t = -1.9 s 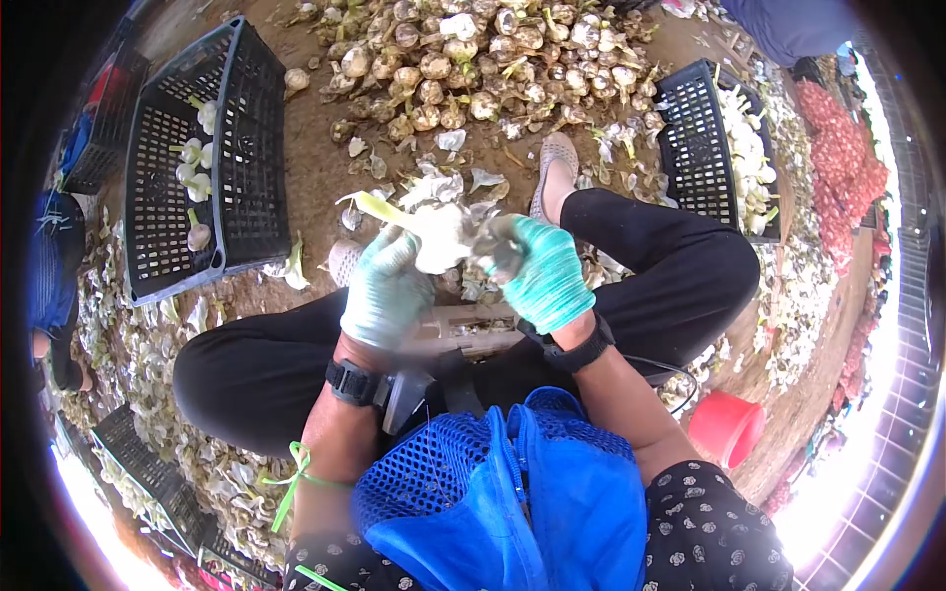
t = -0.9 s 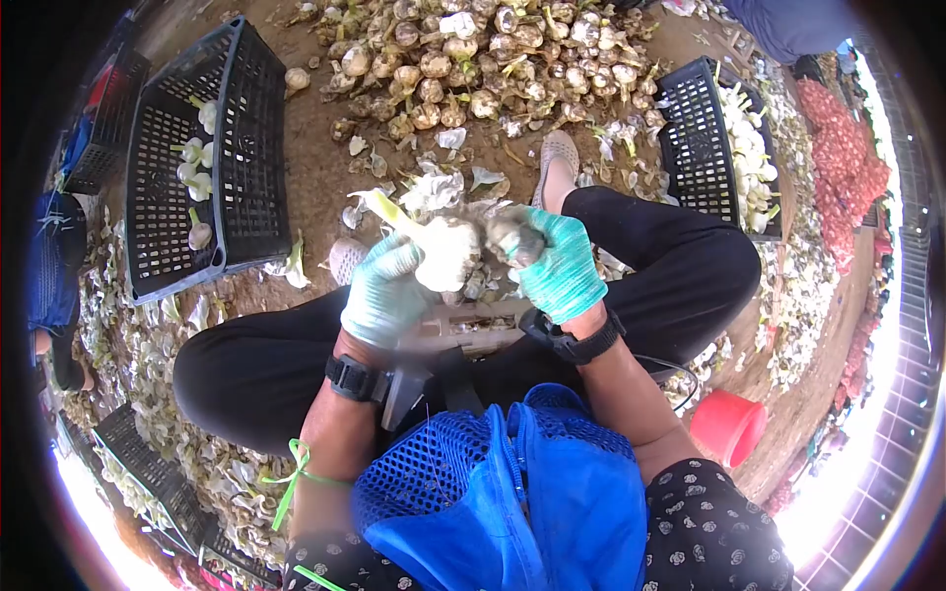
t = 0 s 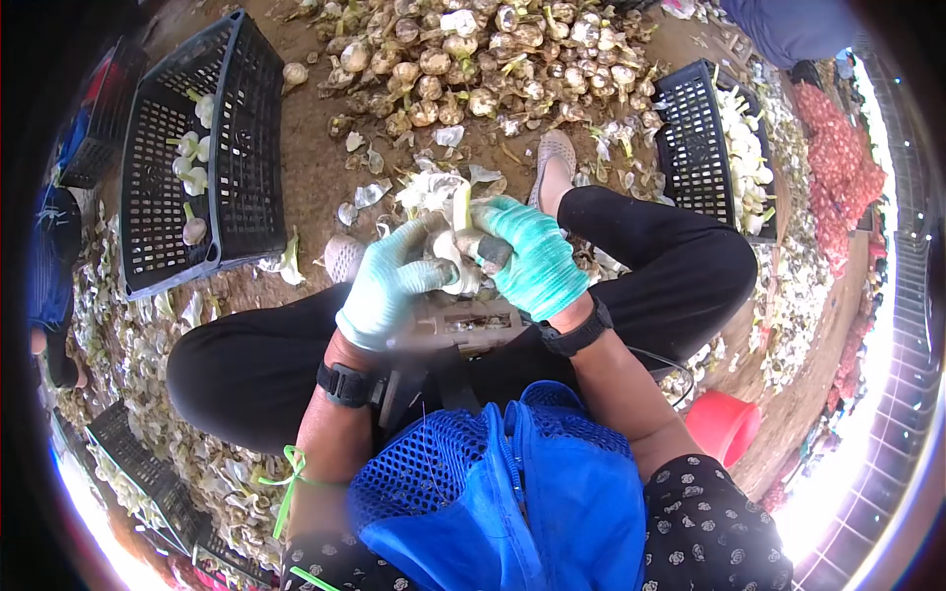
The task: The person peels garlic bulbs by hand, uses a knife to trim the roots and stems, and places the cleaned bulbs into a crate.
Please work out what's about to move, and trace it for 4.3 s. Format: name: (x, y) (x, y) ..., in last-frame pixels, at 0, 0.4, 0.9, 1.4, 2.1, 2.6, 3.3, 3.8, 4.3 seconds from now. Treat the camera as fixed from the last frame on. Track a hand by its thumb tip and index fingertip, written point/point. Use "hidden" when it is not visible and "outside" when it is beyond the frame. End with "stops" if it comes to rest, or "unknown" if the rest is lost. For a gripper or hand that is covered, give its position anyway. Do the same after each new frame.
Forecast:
small grey-handled peeling knife: (486, 248) (497, 249) (494, 258) (498, 252) (497, 250) (497, 248) (508, 242) (539, 207) (502, 245)
left hand: (448, 264)/(450, 219) (433, 268)/(455, 236) (440, 262)/(455, 236) (439, 263)/(463, 239) (441, 254)/(465, 240) (439, 252)/(462, 239) (428, 244)/(474, 226) (438, 273)/(445, 203) (426, 248)/(440, 202)
right hand: (467, 242)/(471, 219) (486, 252)/(480, 223) (475, 255)/(482, 240) (476, 251)/(480, 228) (489, 254)/(486, 226) (486, 258)/(481, 228) (493, 234)/(489, 222) (548, 206)/(544, 187) (484, 234)/(487, 209)

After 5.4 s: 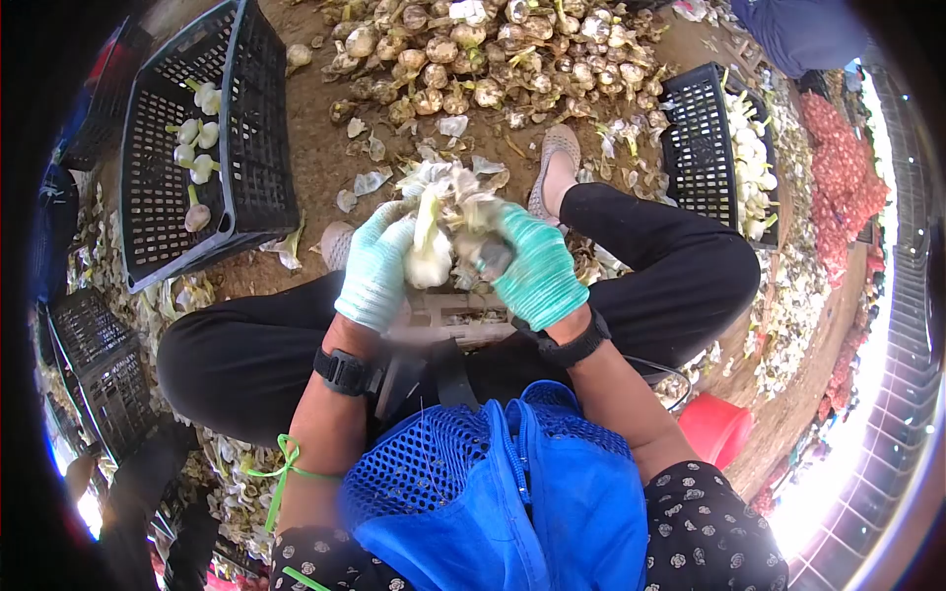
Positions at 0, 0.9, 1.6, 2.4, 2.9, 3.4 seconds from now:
large white garlic bulb with stem: (429, 257) (425, 256) (431, 239) (459, 239) (485, 268) (496, 245)
small grey-handled peeling knife: (486, 257) (521, 221) (491, 237) (533, 222) (516, 254) (558, 216)
left hand: (414, 218)/(428, 205) (410, 215)/(425, 198) (405, 200)/(421, 187) (444, 192)/(461, 187) (474, 201)/(489, 200) (471, 200)/(489, 193)
right hand: (472, 247)/(473, 211) (516, 212)/(507, 205) (480, 240)/(476, 214) (542, 213)/(536, 202) (509, 250)/(507, 219) (544, 197)/(542, 184)

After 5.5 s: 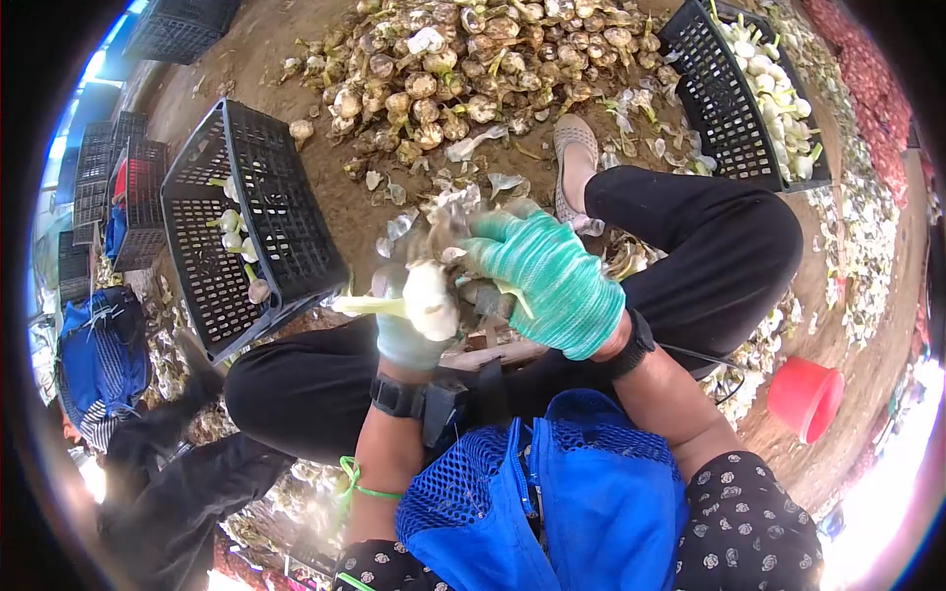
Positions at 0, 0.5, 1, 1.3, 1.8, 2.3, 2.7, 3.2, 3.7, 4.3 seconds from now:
large white garlic bulb with stem: (429, 300) (448, 257) (454, 254) (507, 246) (616, 269) (640, 245) (569, 191) (516, 215) (538, 206) (464, 240)
small grey-handled peeling knife: (482, 297) (499, 261) hidden hidden hidden hidden hidden hidden hidden hidden
red plastic bucket: (804, 397) (804, 397) (804, 397) (804, 397) (804, 397) (804, 397) (809, 398) (798, 407) (776, 337) (736, 291)
large wooden-handled knife: hidden hidden hidden hidden hidden hidden hidden (816, 399) (810, 352) (746, 318)
left hand: (448, 273)/(439, 252) (380, 250)/(446, 225) (419, 254)/(461, 238) (487, 276)/(452, 224) (627, 311)/(604, 210) (657, 265)/(636, 182) (593, 184)/(564, 158) (531, 219)/(513, 199) (549, 208)/(529, 183) (474, 244)/(461, 213)
right hand: (486, 288)/(470, 251) (496, 251)/(503, 226) (476, 300)/(477, 242) (529, 264)/(535, 230) (796, 369)/(794, 325) (786, 409)/(790, 402) (814, 411)/(820, 413) (799, 392)/(803, 392) (791, 362)/(792, 359) (754, 306)/(758, 294)

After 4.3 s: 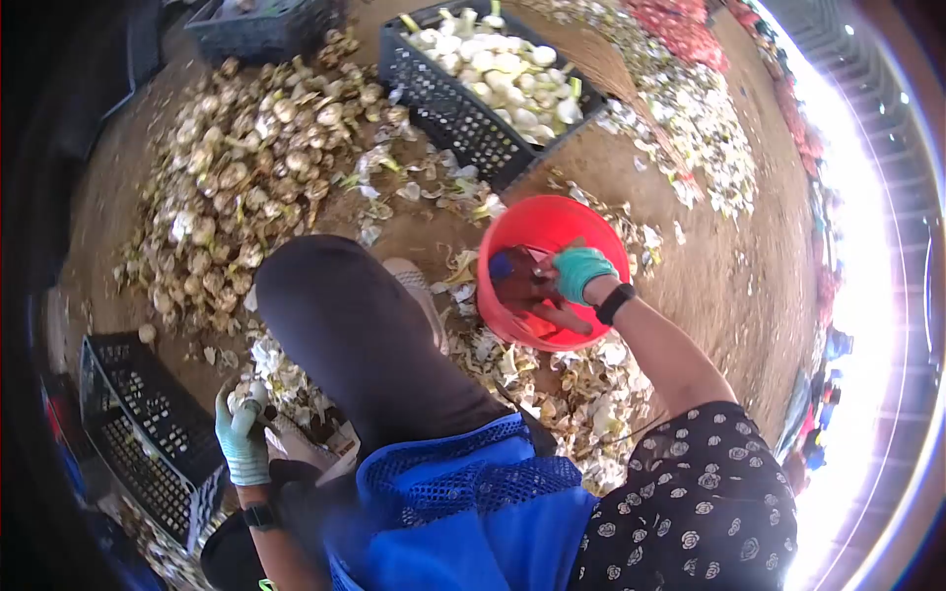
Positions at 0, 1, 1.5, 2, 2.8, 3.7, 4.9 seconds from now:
large white garlic bulb with stem: (245, 402) (298, 361) (307, 387) (317, 417) (318, 414) (340, 431) (169, 455)
red plastic bucket: (551, 273) (513, 308) (469, 348) stops
large wooden-handled knife: (550, 306) (160, 394) (228, 492) (245, 493) (245, 516) (221, 476) (530, 304)
left hand: (247, 405)/(239, 380) (228, 479)/(197, 423) (216, 488)/(190, 433) (198, 510)/(214, 465) (229, 520)/(196, 473) (256, 535)/(204, 482) (178, 447)/(184, 442)
right hand: (551, 291)/(553, 275) (235, 506)/(231, 438) (262, 501)/(243, 459) (281, 479)/(252, 455) (279, 510)/(253, 482) (259, 487)/(248, 465) (537, 308)/(538, 291)

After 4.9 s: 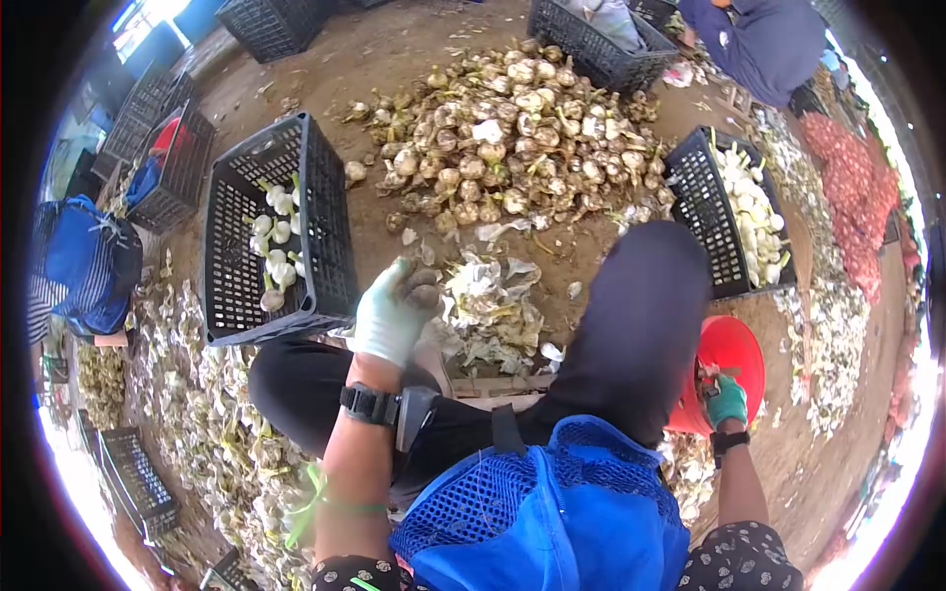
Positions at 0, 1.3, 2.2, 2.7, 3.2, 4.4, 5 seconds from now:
small grey-handled peeling knife: hidden hidden (531, 307) (538, 287) (520, 304) (544, 303) (499, 339)
garlic bulb with green stem: hidden (470, 175) (502, 305) (487, 278) (471, 268) (507, 291) (461, 275)
left hand: (399, 261)/(414, 263) (457, 199)/(455, 158) (515, 332)/(503, 280) (476, 263)/(493, 257) (470, 268)/(464, 248) (488, 266)/(495, 263) (434, 240)/(471, 242)
right hand: (712, 384)/(717, 375) (655, 168)/(638, 163) (524, 298)/(528, 286) (527, 280)/(525, 272) (511, 297)/(506, 285) (548, 304)/(551, 297) (508, 345)/(496, 329)

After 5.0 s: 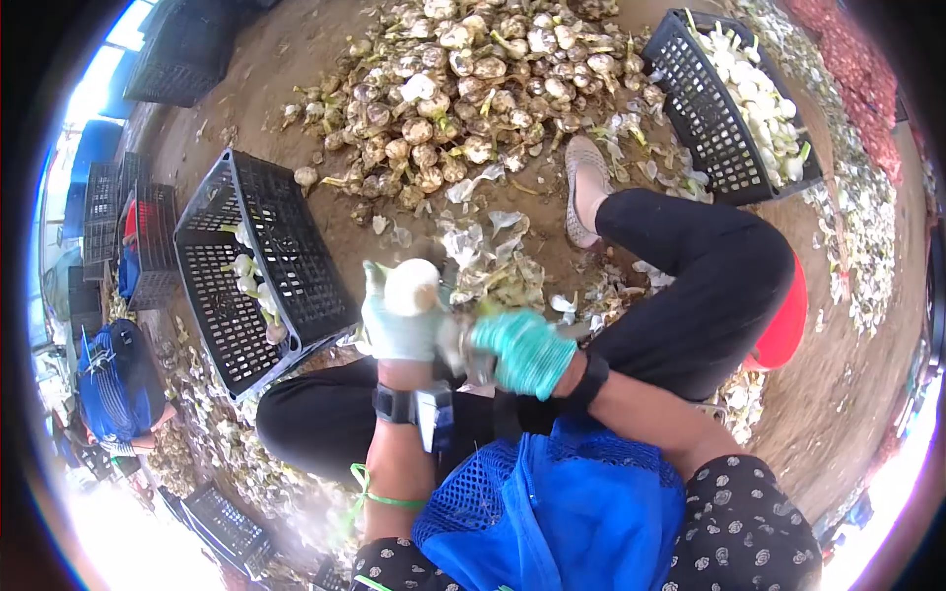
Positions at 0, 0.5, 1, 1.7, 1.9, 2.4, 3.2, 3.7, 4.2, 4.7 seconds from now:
small grey-handled peeling knife: (470, 352) (509, 262) (511, 249) (512, 232) (504, 262) (507, 285) (508, 294) (508, 283) (498, 300) (526, 274)
garlic bulb with green stem: (412, 287) (489, 241) (651, 112) hidden hidden hidden hidden hidden hidden hidden
small garlic bulb with short stem: hidden hidden hidden (484, 237) (472, 273) (470, 303) (427, 283) (445, 296) (448, 296) (449, 318)
left hand: (368, 261)/(413, 244) (453, 216)/(475, 212) (398, 185)/(381, 172) (483, 251)/(467, 206) (478, 290)/(461, 247) (479, 322)/(461, 275) (431, 293)/(432, 265) (451, 314)/(448, 269) (453, 316)/(455, 268) (444, 341)/(450, 267)
right hand: (481, 356)/(464, 341) (495, 253)/(502, 215) (670, 130)/(667, 116) (497, 232)/(505, 216) (499, 264)/(499, 245) (499, 288)/(503, 279) (494, 293)/(489, 285) (484, 283)/(482, 263) (492, 298)/(487, 273) (517, 248)/(506, 224)

